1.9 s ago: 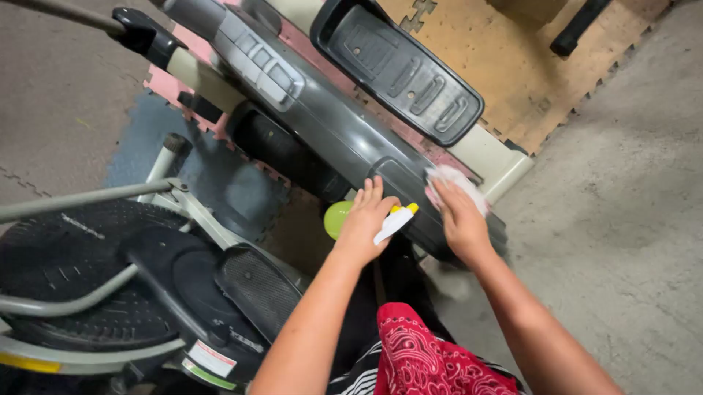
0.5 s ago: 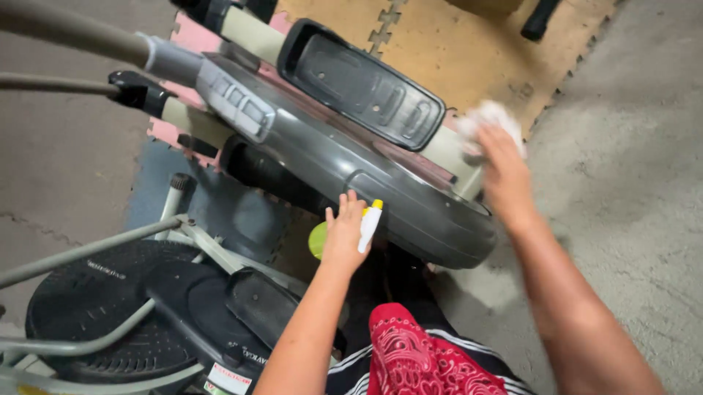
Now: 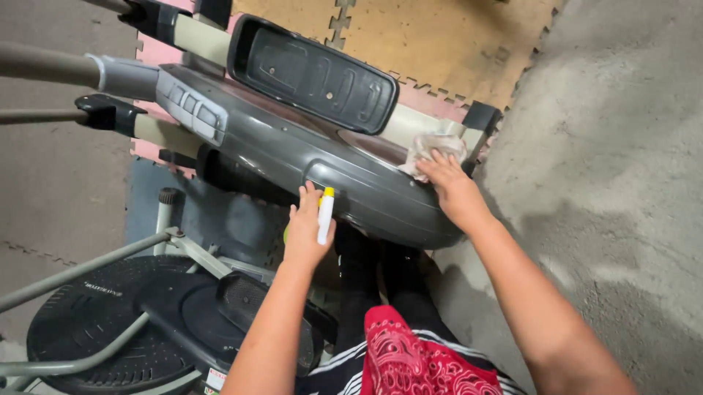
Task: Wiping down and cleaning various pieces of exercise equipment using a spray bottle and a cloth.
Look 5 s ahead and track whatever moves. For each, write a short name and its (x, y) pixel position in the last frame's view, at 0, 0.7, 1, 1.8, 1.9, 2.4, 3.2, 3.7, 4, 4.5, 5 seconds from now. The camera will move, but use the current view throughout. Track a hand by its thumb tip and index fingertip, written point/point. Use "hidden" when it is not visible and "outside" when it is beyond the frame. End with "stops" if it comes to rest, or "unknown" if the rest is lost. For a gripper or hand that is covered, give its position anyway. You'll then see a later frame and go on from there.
yellow-green spray bottle: (312, 223) (315, 202) (398, 178) (399, 156) (399, 155) (397, 154) (401, 158) stops
pink and white cleaning cloth: (434, 155) (389, 191) (437, 199) (470, 190) (474, 187) (467, 191) (438, 180) (450, 181) (474, 205) (473, 188) (484, 214)
left hand: (330, 222)/(319, 189) (328, 204)/(315, 185) (410, 185)/(406, 175) (413, 177)/(404, 171) (413, 176)/(406, 171) (411, 174)/(405, 170) (416, 179)/(410, 173) stops
right hand: (440, 184)/(417, 165) (389, 214)/(377, 194) (427, 223)/(422, 202) (465, 210)/(465, 190) (471, 200)/(471, 188) (465, 213)/(462, 194) (442, 189)/(434, 190) (441, 182)/(437, 178) (480, 205)/(471, 207) (478, 186)/(470, 181) (475, 229)/(479, 216)

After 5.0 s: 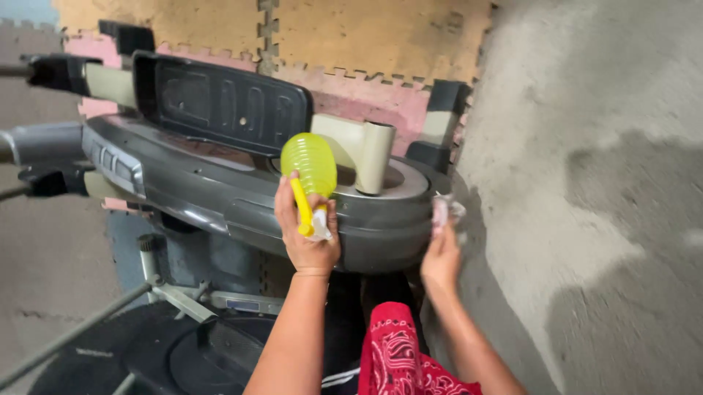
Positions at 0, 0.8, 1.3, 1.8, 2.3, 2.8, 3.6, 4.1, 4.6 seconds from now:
yellow-green spray bottle: (309, 182) (311, 180) (313, 181) (309, 180) (306, 179) (280, 193) (176, 305) (174, 331) (191, 354)
pink and white cleaning cloth: (446, 212) (428, 223) (449, 188) (421, 255) (434, 186) (356, 227) (177, 195) (176, 207) (283, 274)
left hand: (332, 202)/(322, 201) (330, 201)/(317, 198) (332, 201)/(319, 199) (329, 200)/(315, 198) (328, 199)/(317, 193) (304, 213)/(283, 199) (183, 302)/(169, 298) (182, 320)/(162, 306) (198, 349)/(174, 335)
right hand: (439, 232)/(442, 214) (406, 246)/(425, 219) (449, 188)/(442, 186) (411, 270)/(426, 247) (432, 201)/(435, 182) (365, 256)/(346, 237) (192, 227)/(160, 210) (201, 237)/(189, 228) (304, 302)/(285, 290)

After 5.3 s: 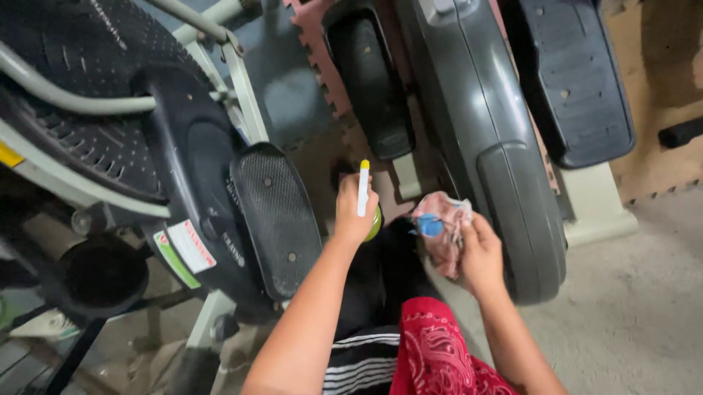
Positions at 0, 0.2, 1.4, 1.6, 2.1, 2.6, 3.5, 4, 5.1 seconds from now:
yellow-green spray bottle: (367, 205) (360, 194) (342, 153) (340, 154) (346, 162) (365, 185) (480, 299) (502, 295) (576, 313)
pink and white cleaning cloth: (443, 230) (422, 207) (402, 171) (388, 129) (390, 133) (453, 140) (529, 276) (607, 320) (635, 338)
left hand: (369, 189)/(364, 178) (360, 179)/(355, 168) (355, 152)/(352, 135) (352, 153)/(348, 136) (358, 158)/(354, 143) (384, 188)/(384, 158) (503, 327)/(539, 296) (518, 326)/(571, 297) (571, 331)/(693, 313)
right hand: (464, 223)/(456, 212) (440, 198)/(432, 191) (407, 187)/(396, 167) (402, 141)/(393, 124) (393, 157)/(383, 137) (469, 168)/(459, 142) (545, 297)/(539, 271) (654, 332)/(622, 283) (700, 362)/(644, 308)

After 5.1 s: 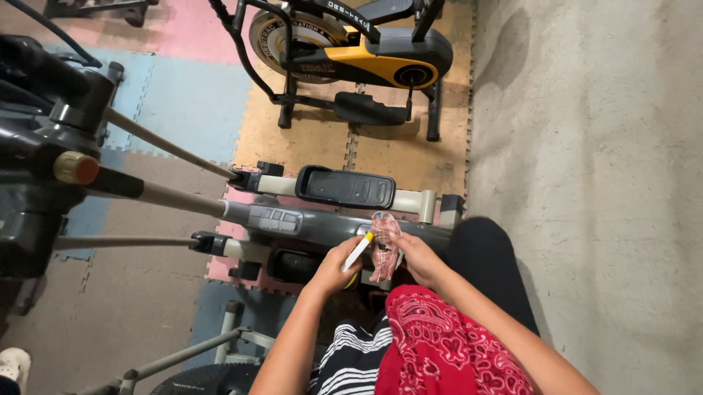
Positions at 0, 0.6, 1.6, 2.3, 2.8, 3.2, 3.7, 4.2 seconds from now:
yellow-green spray bottle: (353, 261) (326, 257) outside outside outside outside outside (415, 40)
pink and white cleaning cloth: (384, 246) (350, 229) outside outside outside outside (439, 13) (438, 60)
left hand: (359, 264)/(366, 236) (335, 252)/(334, 228) outside outside outside outside outside (419, 50)/(429, 52)
right hand: (394, 235)/(379, 239) (351, 218)/(343, 225) outside outside outside outside (444, 11)/(440, 14) (437, 55)/(434, 59)

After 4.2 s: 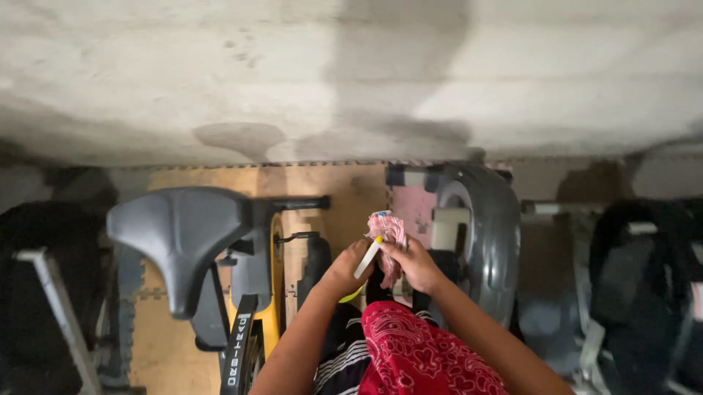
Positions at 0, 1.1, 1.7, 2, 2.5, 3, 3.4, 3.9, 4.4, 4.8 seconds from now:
yellow-green spray bottle: (359, 272) (370, 302) (398, 274) (406, 259) (401, 261) (400, 271) (401, 269) (404, 268) (408, 269) (410, 269)
pink and white cleaning cloth: (387, 242) (425, 329) (426, 317) (428, 317) (449, 246) (426, 343) (433, 270) (424, 345) (453, 259) (490, 267)
left hand: (371, 266)/(371, 252) (381, 318)/(401, 300) (405, 295)/(427, 281) (411, 276)/(432, 263) (404, 274)/(426, 263) (400, 284)/(419, 273) (403, 278)/(419, 266) (407, 278)/(425, 266) (409, 279)/(427, 267) (412, 279)/(430, 268)
right hand: (386, 247)/(380, 246) (426, 336)/(421, 333) (426, 331)/(422, 327) (427, 324)/(422, 319) (436, 263)/(439, 242) (411, 347)/(424, 338) (410, 272)/(431, 269) (412, 355)/(426, 344) (448, 270)/(447, 259) (474, 287)/(479, 263)

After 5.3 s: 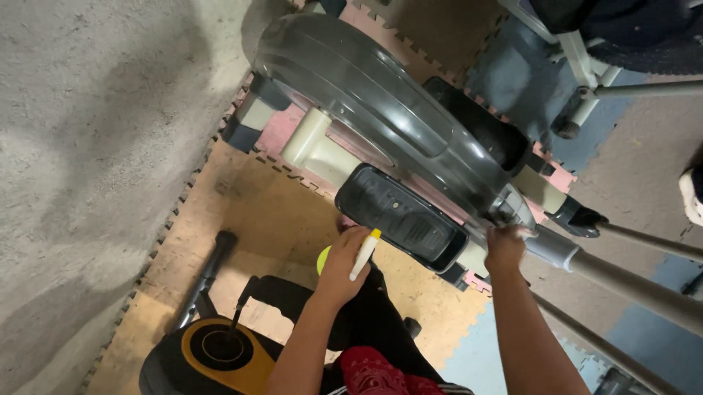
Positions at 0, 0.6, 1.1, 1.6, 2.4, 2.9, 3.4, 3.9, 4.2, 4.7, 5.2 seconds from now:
yellow-green spray bottle: (348, 258) (352, 255) (353, 259) (334, 303) (373, 322) (416, 270) (437, 257) (448, 255) (436, 259) (374, 301) (297, 381)
pink and white cleaning cloth: (510, 228) (445, 122) (472, 197) (388, 262) (463, 314) (466, 241) (461, 246) (491, 269) (457, 255) (404, 234) (331, 329)
left hand: (365, 261)/(368, 231) (369, 261)/(372, 228) (370, 264)/(373, 232) (354, 301)/(355, 271) (396, 318)/(398, 297) (432, 288)/(445, 257) (450, 275)/(463, 247) (460, 267)/(471, 245) (447, 269)/(455, 243) (389, 305)/(389, 272) (319, 379)/(303, 342)
right hand: (510, 222)/(498, 221) (445, 164)/(434, 129) (457, 204)/(467, 188) (402, 282)/(388, 253) (469, 308)/(457, 299) (453, 253)/(467, 237) (442, 273)/(445, 260) (472, 277)/(482, 261) (453, 261)/(456, 247) (373, 247)/(389, 222) (345, 337)/(326, 321)

